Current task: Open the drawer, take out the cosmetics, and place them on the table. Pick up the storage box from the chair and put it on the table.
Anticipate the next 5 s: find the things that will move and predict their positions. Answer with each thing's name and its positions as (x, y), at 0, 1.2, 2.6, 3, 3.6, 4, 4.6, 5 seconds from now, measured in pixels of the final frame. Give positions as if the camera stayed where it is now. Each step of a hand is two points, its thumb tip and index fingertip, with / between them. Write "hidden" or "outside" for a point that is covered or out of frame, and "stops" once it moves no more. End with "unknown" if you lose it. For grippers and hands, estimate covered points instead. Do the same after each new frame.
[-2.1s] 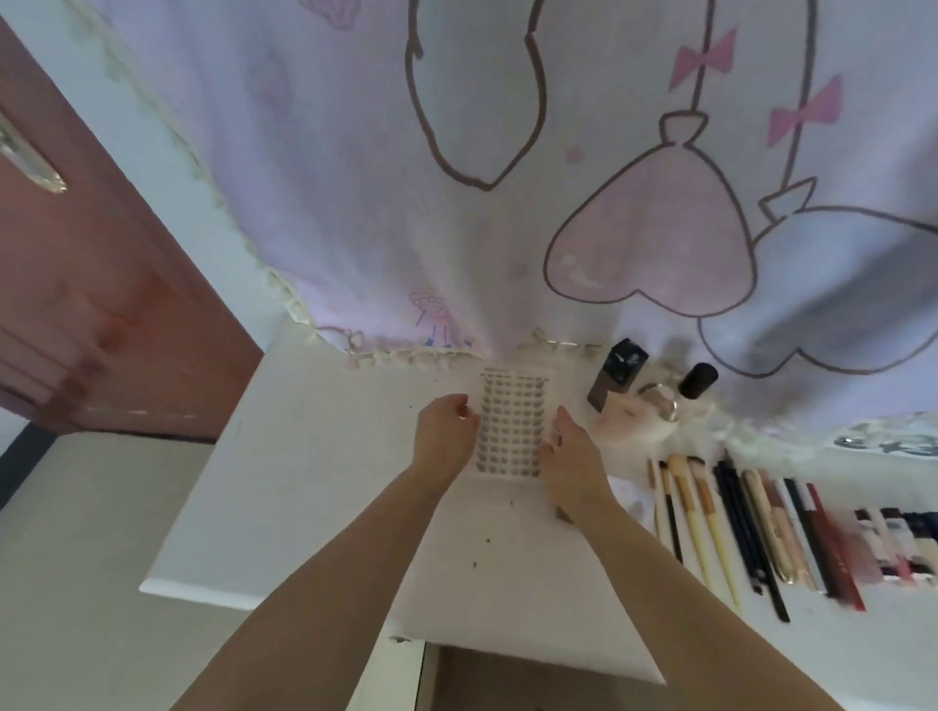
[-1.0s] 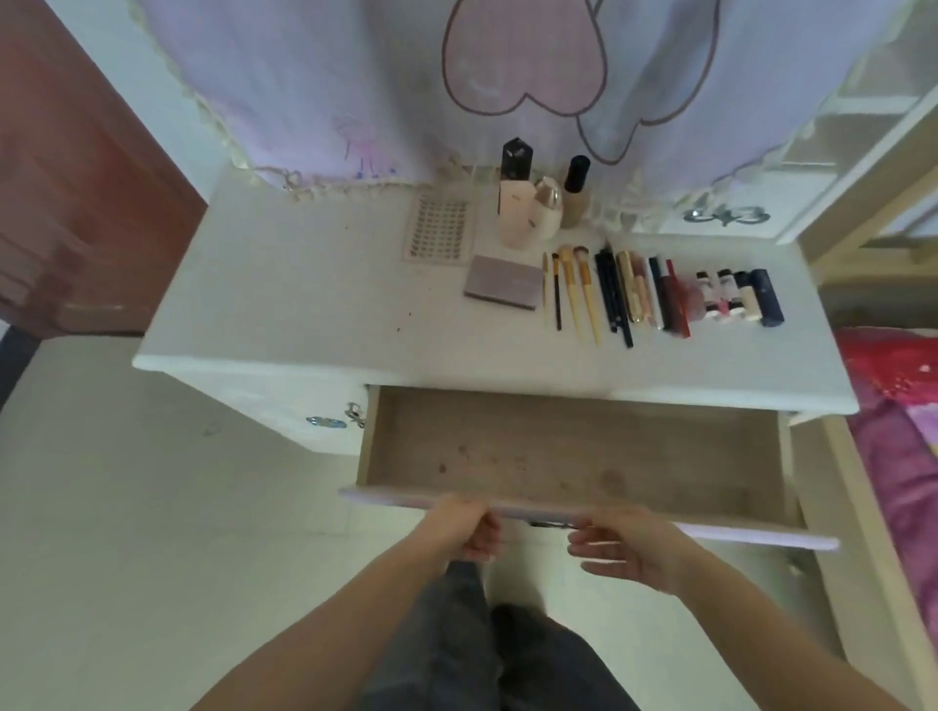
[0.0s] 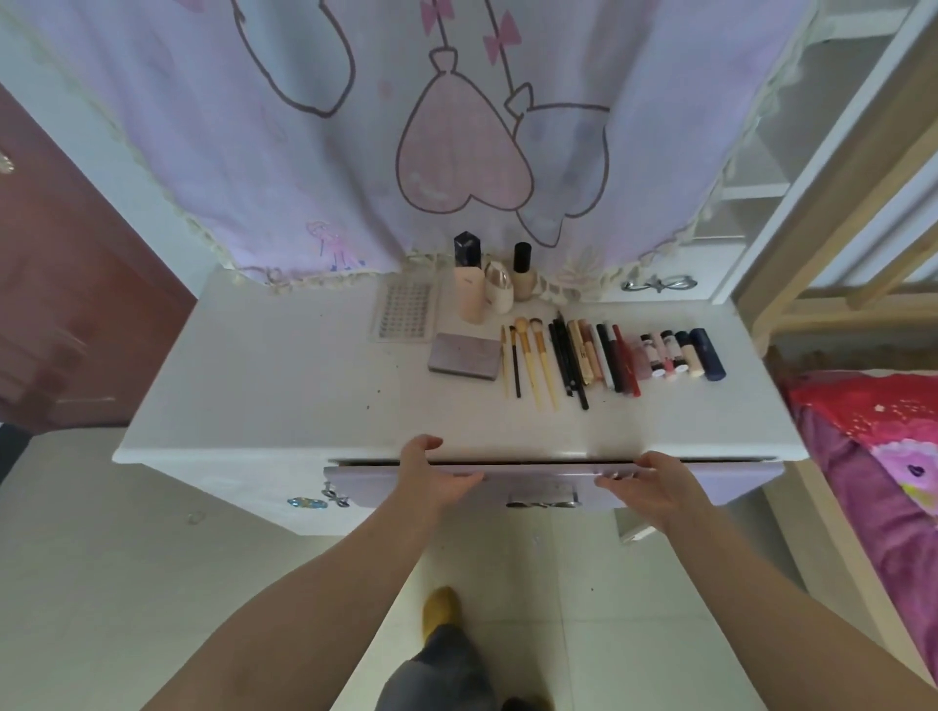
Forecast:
purple-fronted vanity drawer: (550, 484) (569, 484) stops
left hand: (451, 443)/(444, 462) (636, 468)/(630, 417) outside unknown
right hand: (625, 462)/(632, 457) (680, 465)/(692, 462) outside unknown

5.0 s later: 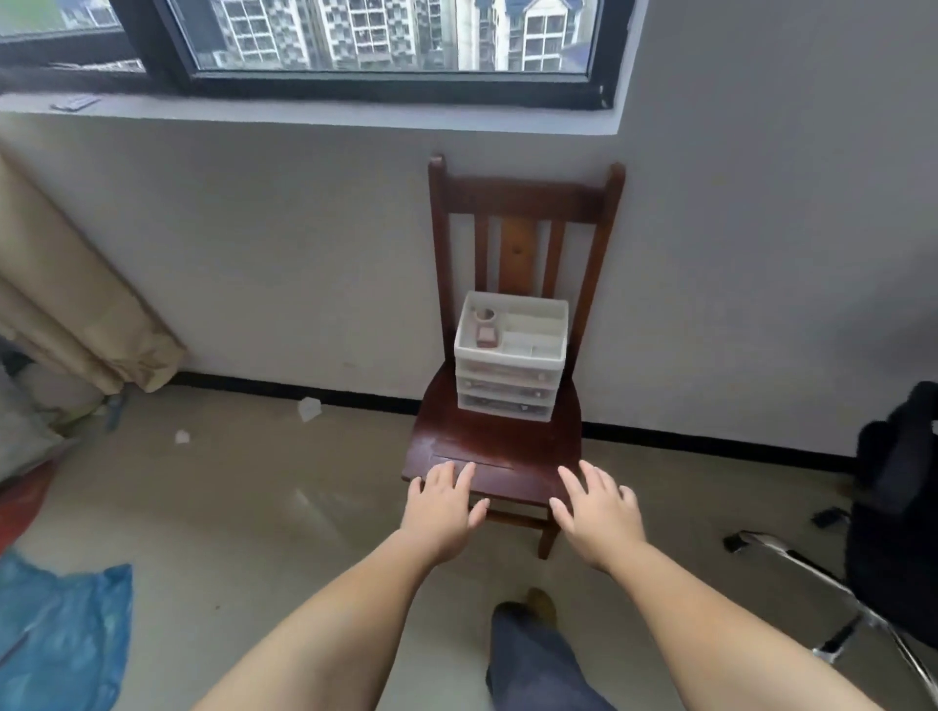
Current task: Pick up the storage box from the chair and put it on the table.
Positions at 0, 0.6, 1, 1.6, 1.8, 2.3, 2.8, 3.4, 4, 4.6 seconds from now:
pink blush compact: (487, 336) (487, 336) (490, 337) (489, 336) (477, 313) (358, 406) outside hidden hidden hidden
small clear square case: (487, 333) (487, 333) (487, 337) (487, 337) (475, 316) (356, 418) outside hidden hidden hidden
small round white jar: (485, 315) (485, 315) (484, 312) (499, 302) (507, 300) (399, 377) outside hidden hidden hidden
left hand: (484, 495)/(468, 458) (483, 331)/(485, 316) (482, 357)/(486, 333) (486, 345)/(485, 330) (480, 323)/(474, 307) (367, 425)/(340, 409) outside unknown
right hand: (554, 495)/(562, 461) (510, 315)/(504, 306) (486, 314)/(479, 309) (499, 309)/(497, 299) (508, 307)/(505, 297) (409, 387)/(394, 373) outside unknown

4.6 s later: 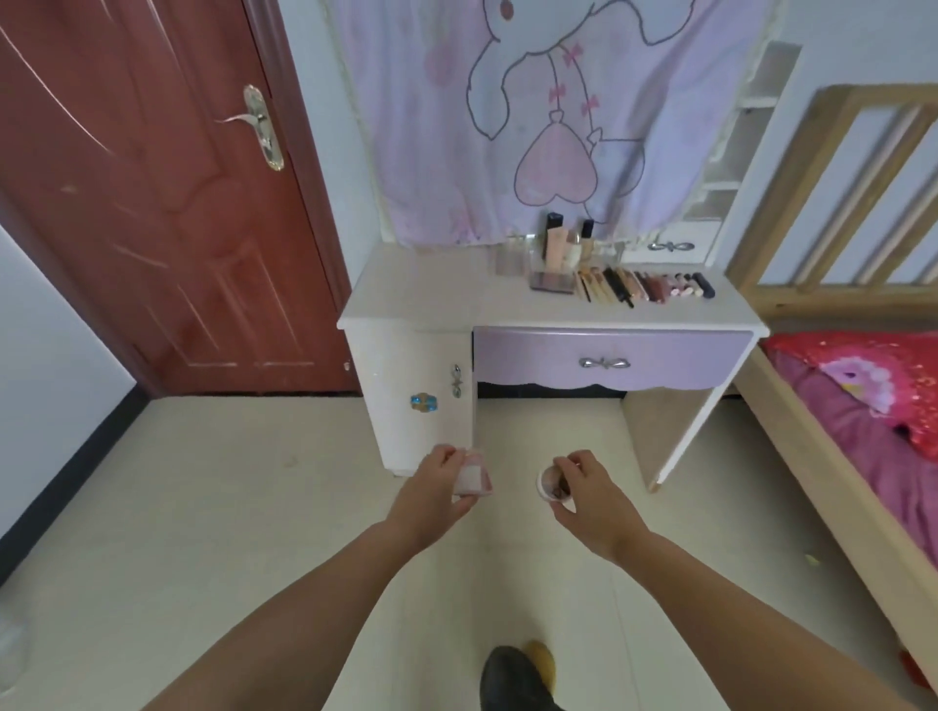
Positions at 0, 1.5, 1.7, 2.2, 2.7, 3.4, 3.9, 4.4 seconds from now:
pink blush compact: (475, 474) (457, 250) (454, 241) (452, 241) (452, 241) hidden hidden hidden
small clear square case: (467, 478) (454, 260) (453, 255) (467, 268) hidden hidden hidden hidden
small round white jar: (554, 482) (477, 254) (477, 254) (477, 254) hidden hidden hidden hidden
left hand: (476, 492)/(465, 449) (455, 263)/(455, 251) (454, 260)/(452, 255) (469, 269)/(467, 261) (503, 226)/(509, 226) (521, 537)/(548, 544) outside unknown
right hand: (554, 498)/(554, 466) (479, 254)/(484, 248) (497, 256)/(502, 262) (495, 252)/(500, 260) (520, 234)/(533, 233) (484, 617)/(518, 661) outside unknown

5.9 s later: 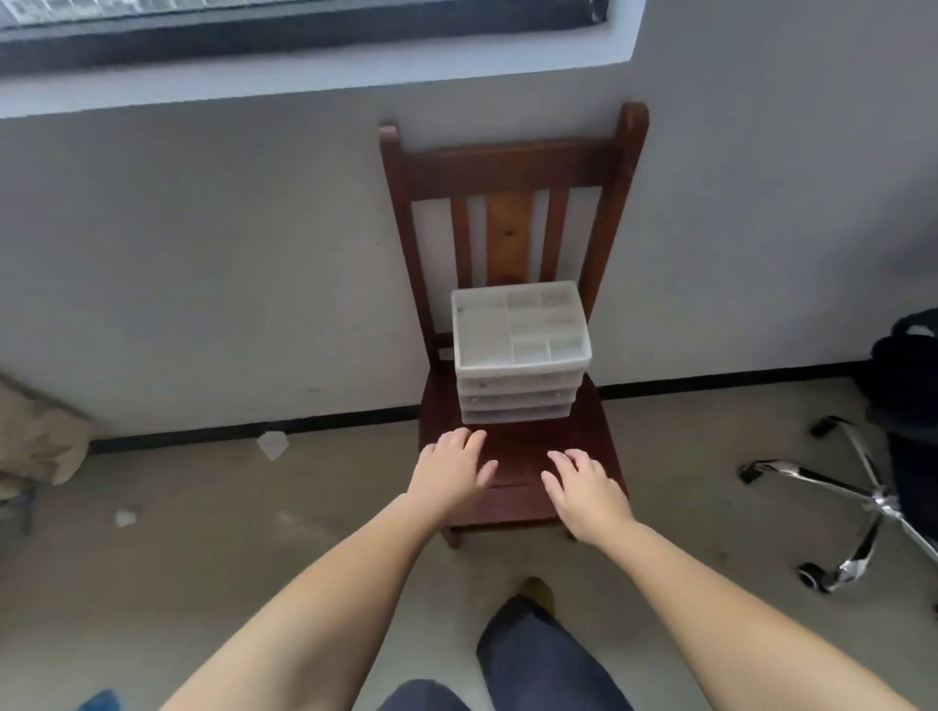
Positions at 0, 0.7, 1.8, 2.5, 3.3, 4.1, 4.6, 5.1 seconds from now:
pink makeup sponge: hidden hidden hidden (511, 468) (447, 410) outside hidden hidden
clear mauve eyeshadow case: hidden hidden (534, 411) (557, 463) (484, 394) outside hidden hidden
clear middle organizer drawer: (517, 399) (522, 397) (528, 429) (532, 424) (524, 400) stops
left hand: (494, 459)/(482, 426) (477, 402)/(490, 359) (494, 417)/(505, 378) (516, 472)/(505, 450) (456, 421)/(440, 386) outside unknown
right hand: (545, 473)/(551, 452) (521, 400)/(521, 379) (546, 425)/(534, 402) (554, 463)/(555, 442) (486, 403)/(473, 376) outside unknown

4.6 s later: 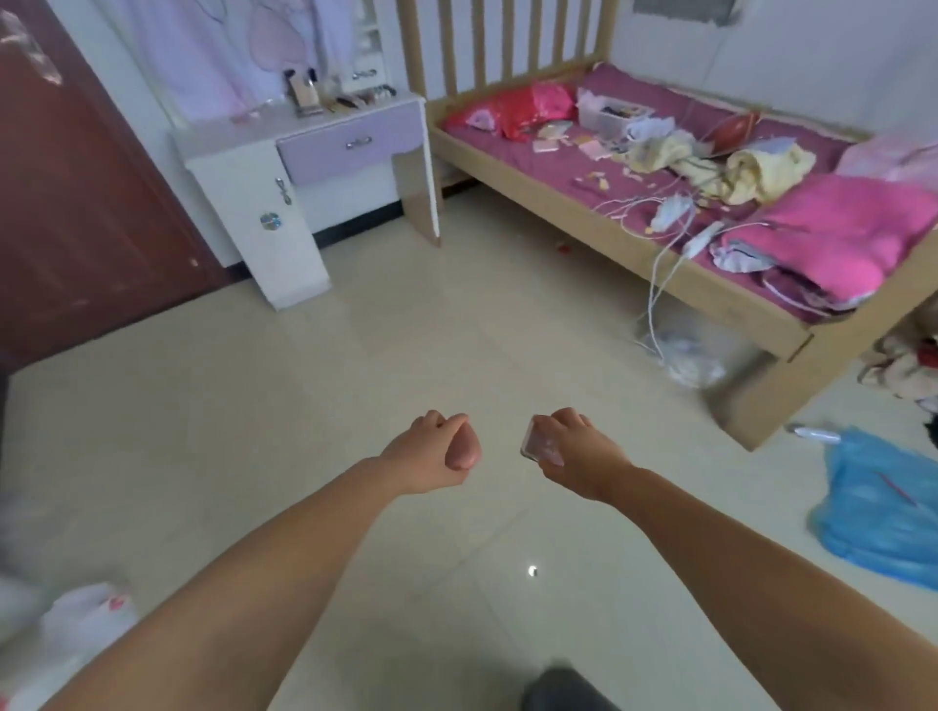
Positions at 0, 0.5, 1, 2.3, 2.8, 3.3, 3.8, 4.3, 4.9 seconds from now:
pink makeup sponge: (462, 447) (332, 307) (247, 236) (262, 123) (264, 125) hidden hidden hidden hidden
clear mauve eyeshadow case: (542, 443) (373, 276) (279, 202) (269, 100) (269, 107) (269, 103) (269, 99) hidden hidden
left hand: (467, 468)/(466, 414) (338, 317)/(328, 290) (251, 239)/(243, 224) (263, 125)/(259, 119) (266, 125)/(262, 119) (299, 85)/(308, 91) (331, 150)/(349, 149) (291, 224)/(318, 227) (303, 335)/(332, 348)
right hand: (543, 456)/(535, 417) (387, 300)/(375, 283) (295, 225)/(286, 215) (279, 117)/(278, 117) (277, 121)/(276, 121) (305, 81)/(322, 89) (325, 144)/(349, 160) (270, 238)/(285, 258) (269, 358)/(271, 386)

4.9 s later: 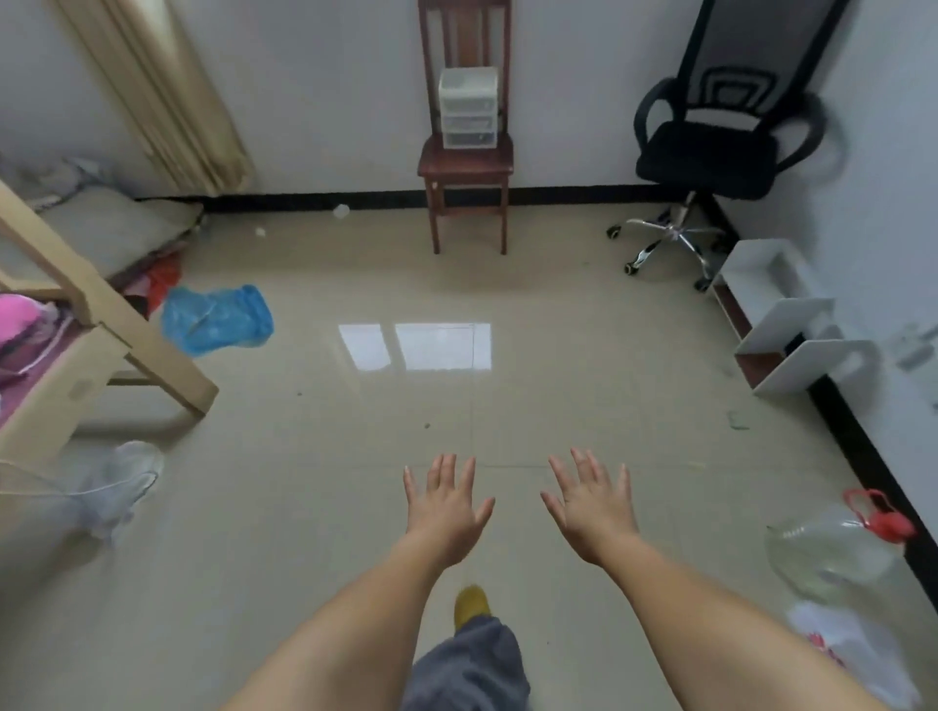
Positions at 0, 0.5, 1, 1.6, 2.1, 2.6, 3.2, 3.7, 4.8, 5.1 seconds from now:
clear bottom organizer drawer: (471, 139) (471, 139) (471, 139) (471, 139) (471, 139) (473, 131) (477, 139) (469, 123) (469, 120) (469, 113)
beige square makeup case: hidden hidden hidden hidden hidden hidden (460, 96) (460, 117) (460, 123) (455, 112)
left hand: (490, 490)/(467, 450) (486, 288)/(472, 270) (473, 178)/(461, 170) (458, 94)/(452, 90) (457, 90)/(459, 79) (453, 106)/(458, 89) (452, 102)/(458, 81) (459, 123)/(463, 123) (461, 124)/(457, 128) (454, 115)/(454, 114)
right hand: (547, 486)/(556, 449) (530, 288)/(540, 272) (512, 174)/(517, 168) (493, 99)/(499, 99) (475, 108)/(476, 114) (471, 119)/(470, 117) (472, 136)/(473, 140) (477, 117)/(476, 119) (476, 123)/(481, 125) (475, 116)/(481, 115)

